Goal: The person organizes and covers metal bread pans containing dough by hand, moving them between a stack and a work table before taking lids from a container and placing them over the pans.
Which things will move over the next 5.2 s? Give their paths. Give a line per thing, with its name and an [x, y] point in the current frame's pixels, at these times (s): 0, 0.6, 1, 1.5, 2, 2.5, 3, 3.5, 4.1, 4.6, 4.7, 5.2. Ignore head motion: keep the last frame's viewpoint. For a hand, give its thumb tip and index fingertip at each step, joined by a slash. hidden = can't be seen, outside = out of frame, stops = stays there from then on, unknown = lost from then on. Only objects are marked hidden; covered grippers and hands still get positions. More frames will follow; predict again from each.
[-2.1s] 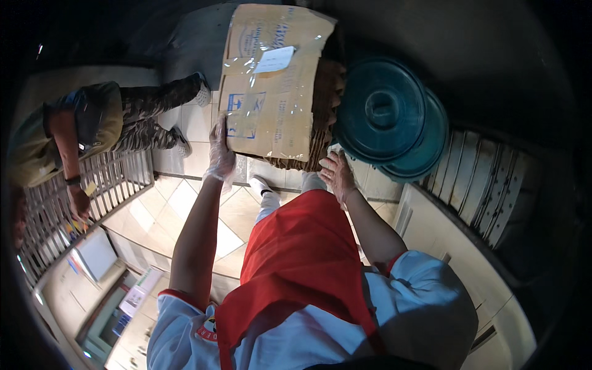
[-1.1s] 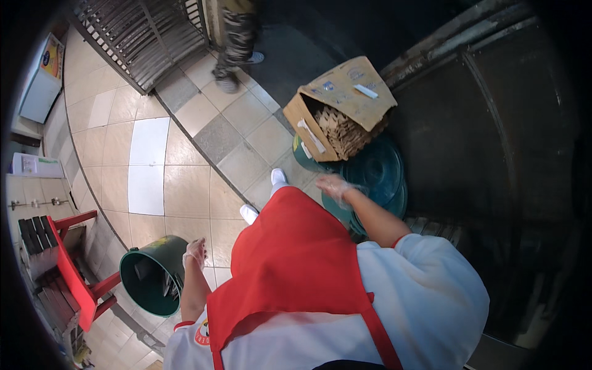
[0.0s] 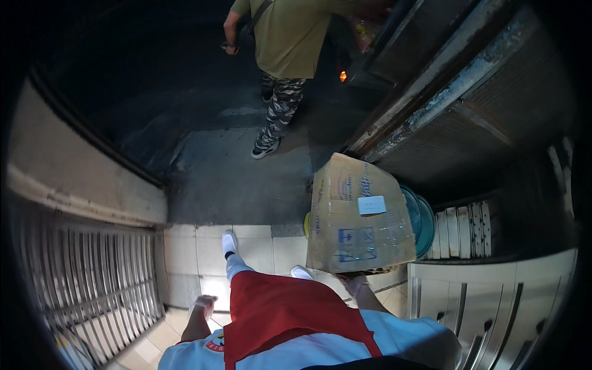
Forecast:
cardboard box with brown paper: [359, 217] [342, 222] [357, 232] [383, 252] [378, 254] [290, 219] [231, 181] [213, 163] [199, 176] [236, 192] [268, 200] [299, 202]
left hand: [214, 297]/[214, 300] [204, 225]/[204, 224] [193, 231]/[194, 232] [193, 218]/[192, 217] [255, 230]/[257, 227] [268, 190]/[276, 200] [215, 173]/[223, 182] [202, 166]/[210, 174] [182, 172]/[195, 183] [211, 187]/[221, 202] [229, 196]/[238, 210] [267, 200]/[270, 210]
right hand: [352, 264]/[340, 263] [320, 282]/[317, 278] [334, 292]/[329, 283] [347, 311]/[343, 303] [338, 310]/[342, 305] [287, 277]/[288, 270] [228, 255]/[236, 250] [215, 261]/[226, 256] [208, 282]/[212, 281] [235, 256]/[241, 253] [266, 255]/[271, 256] [249, 327]/[257, 330]

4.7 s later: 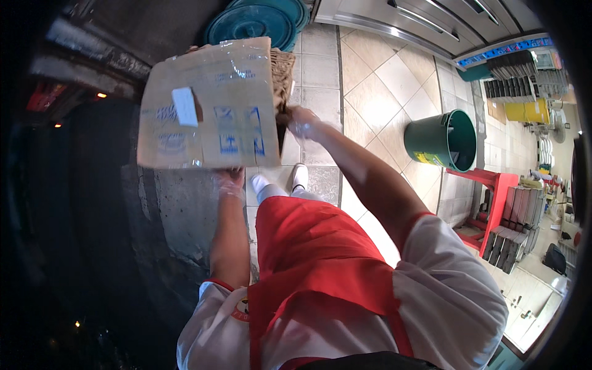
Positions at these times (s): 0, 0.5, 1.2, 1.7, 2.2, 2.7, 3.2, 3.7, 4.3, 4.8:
cardboard box with brown paper: [215, 106] [244, 77] hidden hidden [311, 113] stops
open green plastic bucket: [441, 141] [441, 141] [441, 141] [442, 146] [439, 154] [455, 150] [450, 161] stops
double metal bread pan with dough: hidden [520, 244] [520, 244] [520, 244] [520, 244] [520, 244] [520, 244] [507, 257] [517, 238] [526, 214]
stack of double metal bread pans: hidden [499, 245] [499, 245] [499, 245] [499, 245] [499, 245] [499, 245] [500, 232] hidden hidden
left hand: [212, 158]/[230, 152] [224, 119]/[236, 118] [361, 50]/[349, 56] [450, 35]/[445, 35] [499, 101]/[497, 101] [517, 154]/[511, 153] [517, 225]/[508, 225] [511, 235]/[500, 239] [515, 214]/[507, 219] [514, 193]/[508, 196]
right hand: [280, 121]/[283, 117] [365, 161]/[369, 154] [449, 150]/[451, 152] [457, 131]/[453, 140] [470, 141]/[464, 145] [492, 172]/[486, 177] [494, 266]/[488, 267] [476, 287]/[472, 285] [482, 256]/[479, 253] [496, 232]/[492, 231]

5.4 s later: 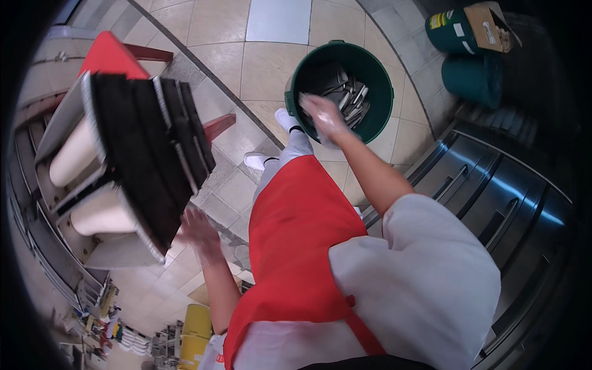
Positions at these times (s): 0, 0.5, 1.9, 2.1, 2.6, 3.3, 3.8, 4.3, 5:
rectangular metal pan lid: hidden hidden [361, 98] [378, 59] [308, 78] [221, 48] [186, 24] [194, 24] outside
rectangular metal pan lid: hidden hidden [317, 112] [320, 69] hidden [44, 211] [55, 213] [50, 201] [45, 204]
left hand: [176, 222]/[184, 204] [219, 250]/[212, 250] [315, 127]/[314, 109] [317, 87]/[313, 67] unknown
right hand: [305, 102]/[303, 101] [326, 117]/[332, 118] [406, 164]/[383, 148] [427, 97]/[405, 87] [326, 90]/[337, 90] outside/[371, 0] outside outside outside

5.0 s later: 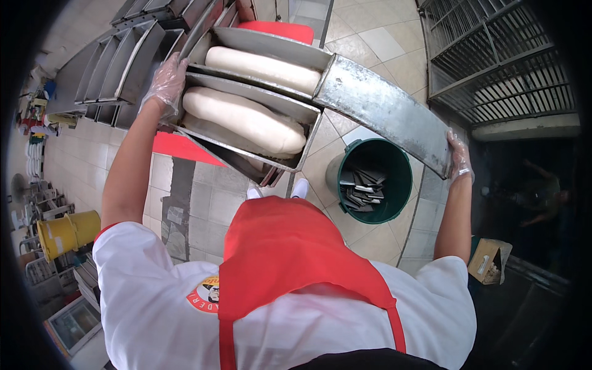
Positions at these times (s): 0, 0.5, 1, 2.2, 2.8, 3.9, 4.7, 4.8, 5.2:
double metal bread pan with dough: [252, 97] [251, 96] [248, 98] [254, 97] [254, 97] [278, 100] [251, 94] [273, 93] [273, 81]
rectangular metal pan lid: [387, 113] [365, 167] [377, 163] [250, 120] [250, 120] [259, 124] [244, 118] [265, 117] [268, 100]
rectangular metal pan lid: [190, 44] [187, 47] [182, 62] [138, 40] [383, 90] [319, 79] [268, 60] [281, 60] [289, 52]
left hand: [185, 60]/[176, 54] [173, 66]/[168, 62] [164, 64]/[160, 61] [98, 77]/[111, 69] [214, 13]/[200, 3] [191, 43]/[187, 60] [196, 60]/[196, 60] [218, 53]/[216, 50] [217, 58]/[219, 50]
right hand: [451, 129]/[447, 130] [437, 187]/[435, 186] [438, 179]/[431, 178] [404, 148]/[410, 136] [409, 80]/[416, 98] [381, 59]/[396, 47] [367, 96]/[366, 95] [352, 116]/[358, 108] [355, 100]/[362, 94]

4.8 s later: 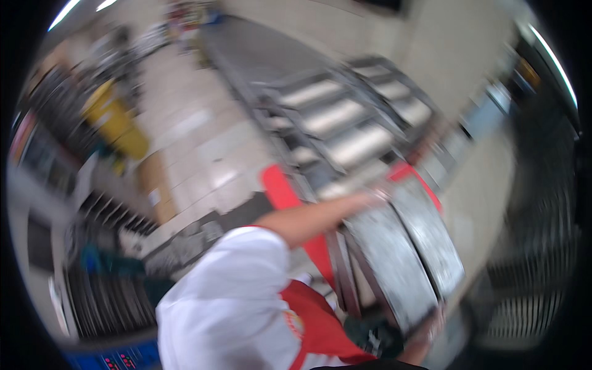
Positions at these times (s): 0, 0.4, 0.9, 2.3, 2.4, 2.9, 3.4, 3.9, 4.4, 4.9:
double metal bread pan with dough: [405, 254] [408, 242] [371, 267] [159, 204] [161, 205] [162, 214] [159, 207] [159, 207] hidden hidden
rectangular metal pan lid: [388, 266] [396, 254] [338, 304] [152, 206] [154, 207] [155, 215] [152, 208] [152, 208] hidden hidden
rectangular metal pan lid: [427, 236] [430, 228] [438, 216] [169, 203] [170, 204] [169, 212] [167, 206] [167, 206] hidden hidden
left hand: [396, 193]/[392, 184] [392, 195]/[392, 185] [331, 199]/[345, 177] [161, 229]/[163, 233] [165, 229]/[168, 232] [168, 240]/[171, 241] [163, 247]/[173, 254] [143, 210]/[146, 213] [201, 209]/[205, 209] [311, 295]/[311, 291]
right hand: [440, 304]/[442, 297] [441, 290]/[446, 285] [468, 364]/[482, 334] [157, 187]/[161, 185] [157, 191]/[161, 190] [158, 196]/[160, 190] [174, 196]/[183, 192] [202, 178]/[214, 174] [257, 357]/[261, 361] outside

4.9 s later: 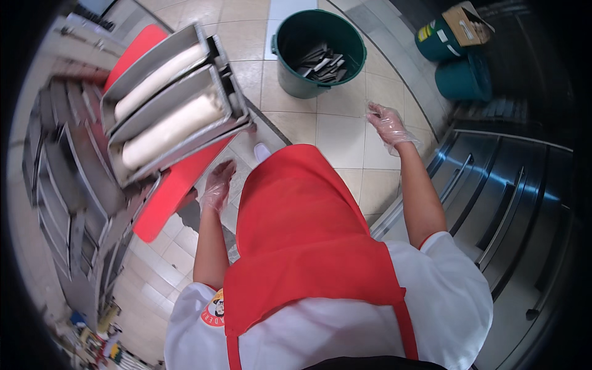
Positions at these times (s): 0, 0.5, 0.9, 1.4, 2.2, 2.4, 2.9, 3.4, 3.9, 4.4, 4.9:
rectangular metal pan lid: hidden hidden hidden [321, 65] [384, 3] outside [346, 62] outside [259, 34] [263, 45] [254, 41]
rectangular metal pan lid: hidden hidden hidden hidden [387, 90] [388, 46] [242, 88] [79, 127] [108, 144] [107, 171] [107, 181]
left hand: [232, 169]/[233, 166] [245, 249]/[247, 250] [298, 251]/[300, 253] [311, 70]/[312, 73] [365, 55]/[359, 49] [381, 52]/[363, 38] [256, 104]/[228, 107] [78, 126]/[73, 134] [101, 136]/[101, 136] [99, 150]/[99, 148] [104, 142]/[102, 146]
right hand: [366, 116]/[368, 104] [333, 60]/[331, 60] [302, 50]/[304, 53] [357, 102]/[349, 90] outside unknown

